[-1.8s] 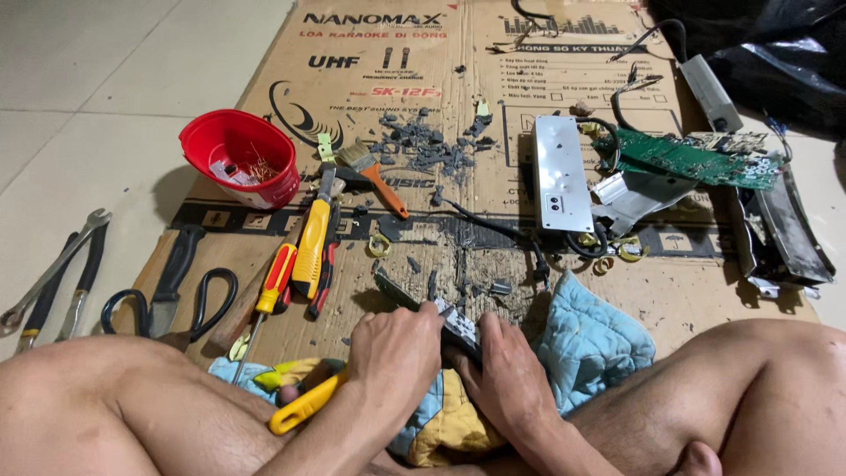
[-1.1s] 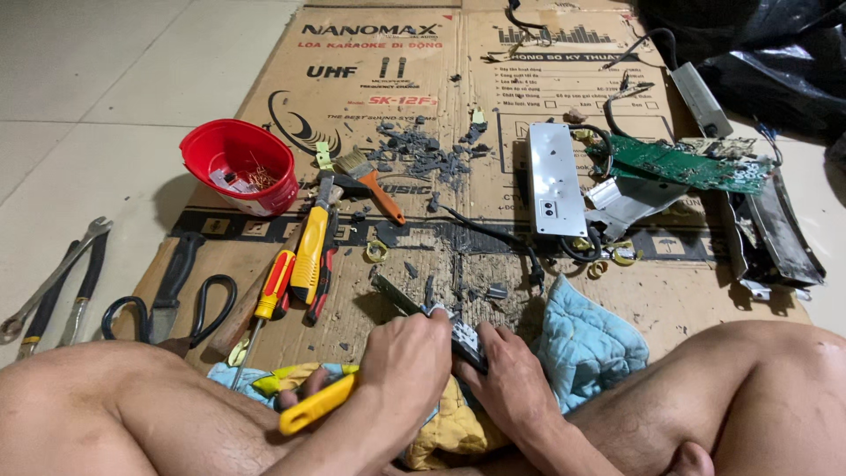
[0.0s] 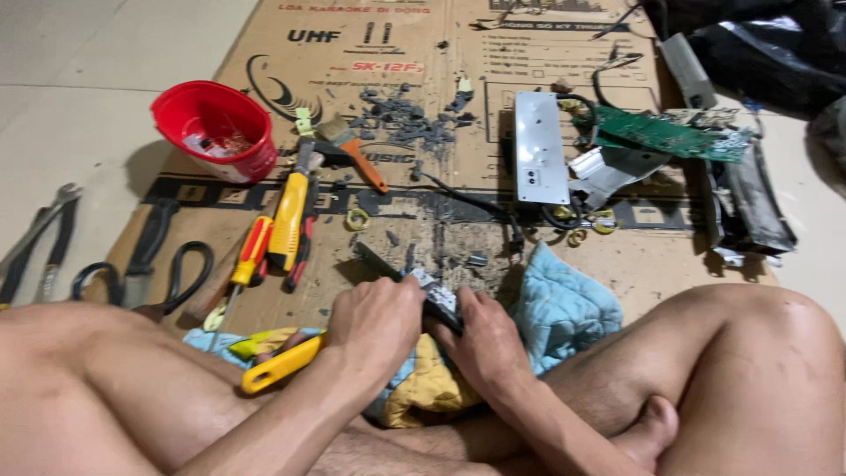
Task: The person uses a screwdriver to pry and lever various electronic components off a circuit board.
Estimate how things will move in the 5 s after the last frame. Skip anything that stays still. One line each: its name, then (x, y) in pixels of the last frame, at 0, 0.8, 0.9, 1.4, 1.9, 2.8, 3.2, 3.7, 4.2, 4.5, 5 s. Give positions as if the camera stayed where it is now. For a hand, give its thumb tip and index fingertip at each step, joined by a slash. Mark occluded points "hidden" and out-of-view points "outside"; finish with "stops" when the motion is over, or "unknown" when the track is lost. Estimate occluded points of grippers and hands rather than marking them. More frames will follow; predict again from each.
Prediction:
yellow-handled knife: (299, 356) (309, 361) (301, 360) (294, 356) (299, 355) (310, 348) (315, 354) (293, 345) (302, 352) (314, 340) (321, 369)
left hand: (415, 294)/(407, 301) (408, 298)/(415, 300) (406, 298)/(401, 303) (404, 294)/(401, 304) (408, 307)/(410, 300) (416, 318)/(420, 309) (422, 314)/(427, 302) (396, 315)/(396, 309) (408, 312)/(410, 311) (421, 314)/(425, 307) (434, 324)/(431, 329)

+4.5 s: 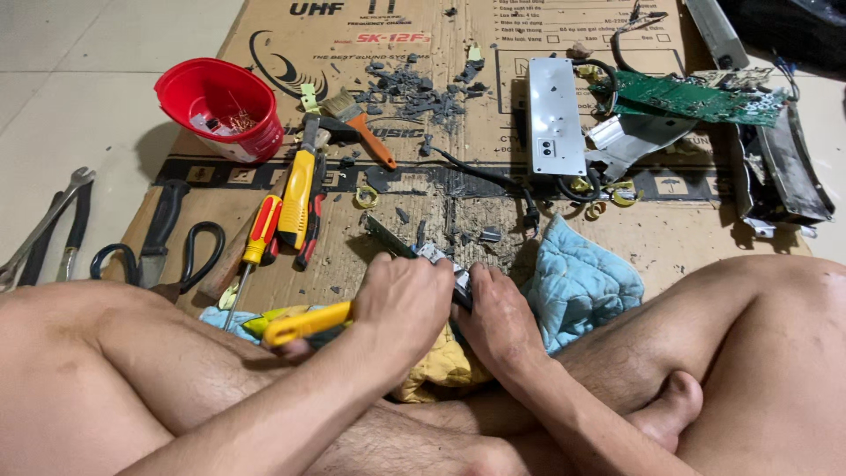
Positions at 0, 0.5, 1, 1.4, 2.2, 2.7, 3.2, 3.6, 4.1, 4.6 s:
yellow-handled knife: (325, 317) (332, 345) (312, 315) (322, 269) (333, 329) (320, 313) (315, 319) (320, 318) (323, 323) (319, 307)
circuit board with metal heat sink: (447, 267) (440, 263) (449, 280) (455, 284) (450, 267) (454, 275) stops
left hand: (432, 290)/(437, 283) (446, 299)/(443, 305) (424, 279)/(424, 281) (425, 272)/(423, 267) (436, 303)/(441, 304) (418, 293)/(423, 298) (420, 295)/(419, 297) (417, 297)/(419, 303) (426, 285)/(429, 288) (416, 278)/(417, 287)

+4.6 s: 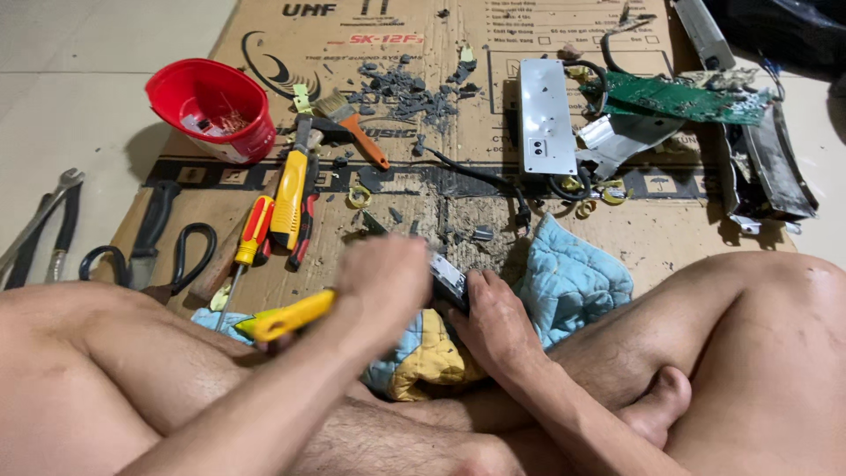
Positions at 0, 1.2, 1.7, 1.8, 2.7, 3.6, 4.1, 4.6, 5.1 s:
yellow-handled knife: (311, 308) (308, 313) (309, 319) (312, 314) (303, 327) (262, 272) (284, 318) stops
circuit board with metal heat sink: (446, 278) (446, 278) (442, 268) (448, 275) (425, 237) (437, 248) (433, 261) stops
left hand: (408, 277)/(409, 287) (408, 280)/(410, 284) (417, 298)/(422, 300) (410, 285)/(414, 292) (447, 263)/(415, 277) (402, 214)/(362, 204) (388, 269)/(388, 274) stops
right hand: (449, 318)/(469, 296) (446, 317)/(468, 296) (447, 314)/(468, 294) (448, 312)/(468, 293) (449, 303)/(440, 271) (435, 268)/(468, 253) (430, 283)/(464, 274) stops

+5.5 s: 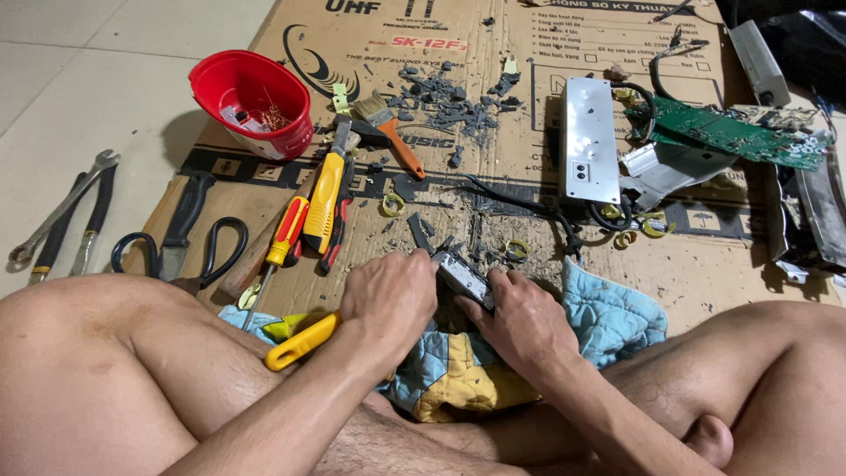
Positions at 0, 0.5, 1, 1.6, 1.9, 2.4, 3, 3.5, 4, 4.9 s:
yellow-handled knife: (317, 335) (312, 334) (313, 334) (316, 333) (326, 308) (316, 325) (317, 277) (298, 310) (309, 319) (307, 303)
left hand: (436, 271)/(421, 287) (427, 261)/(420, 282) (432, 273)/(418, 286) (430, 279)/(422, 287) (429, 292)/(429, 297) (416, 284)/(416, 283) (411, 280)/(419, 282) (408, 281)/(407, 289) (414, 291)/(414, 300) (407, 278)/(413, 270)

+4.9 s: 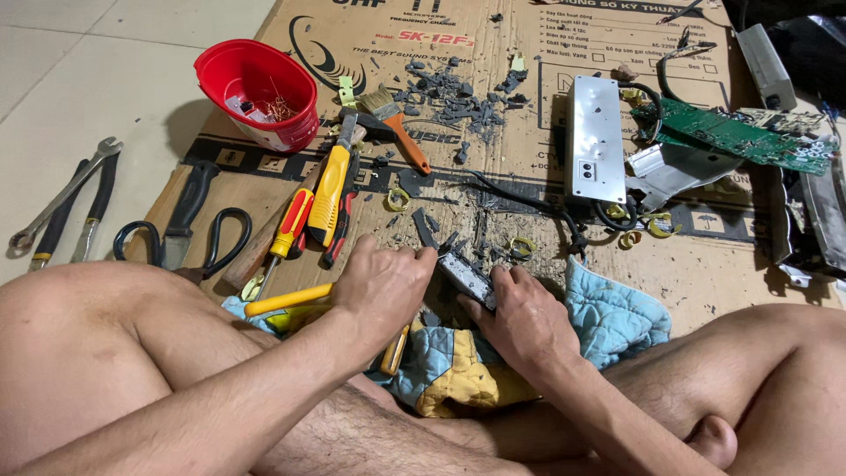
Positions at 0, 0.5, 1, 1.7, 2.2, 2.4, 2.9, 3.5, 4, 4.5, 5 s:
yellow-handled knife: (309, 295) (304, 291) (298, 275) (301, 282) (301, 287) (305, 282) (304, 283) (306, 295) (317, 310) (317, 335) (324, 324)
circuit board with metal heat sink: (467, 279) (475, 279) (465, 287) (466, 289) (464, 288) (466, 289) (465, 286) (464, 292) (475, 291) stops
left hand: (411, 272)/(416, 263) (438, 270)/(426, 277) (421, 278)/(405, 288) (426, 281)/(405, 295) (429, 280)/(406, 298) (430, 285)/(410, 293) (431, 284)/(408, 296) (426, 283)/(409, 300) (438, 290)/(423, 296) (427, 293)/(421, 299) (427, 295)/(427, 291)
right hand: (468, 306)/(496, 287) (470, 301)/(493, 286) (457, 303)/(476, 277) (456, 306)/(477, 281) (457, 303)/(476, 281) (458, 307)/(477, 282) (456, 303)/(477, 280) (453, 309)/(479, 283) (476, 317)/(484, 275) (512, 312)/(525, 316) (498, 315)/(514, 325)

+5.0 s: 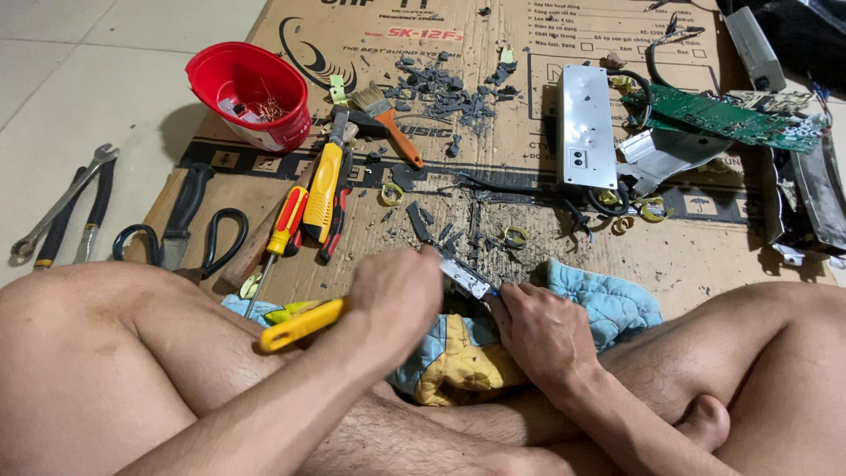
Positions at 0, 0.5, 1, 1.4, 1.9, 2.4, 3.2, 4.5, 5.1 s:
yellow-handled knife: (320, 316) (326, 320) (300, 310) (301, 291) (288, 306) (289, 307) (292, 311) (331, 271) hidden
circuit board with metal heat sink: (469, 280) (465, 271) (472, 261) (475, 260) (460, 265) (463, 271) (462, 263) stops
amber-handled screwdriver: (380, 330) (380, 330) (380, 330) (380, 330) (380, 330) (380, 330) (380, 330) (370, 251) (403, 224)
left hand: (420, 284)/(421, 282) (430, 290)/(431, 291) (421, 283)/(407, 283) (413, 273)/(410, 282) (398, 293)/(394, 299) (393, 288)/(390, 295) (377, 266)/(384, 261) (398, 297)/(384, 300) (410, 261)/(418, 267)
right hand: (493, 302)/(509, 312) (491, 298)/(508, 308) (497, 285)/(519, 294) (481, 276)/(508, 256) (460, 290)/(482, 252) (464, 310)/(505, 300) (455, 290)/(489, 257) (443, 278)/(475, 254) (438, 283)/(476, 259)

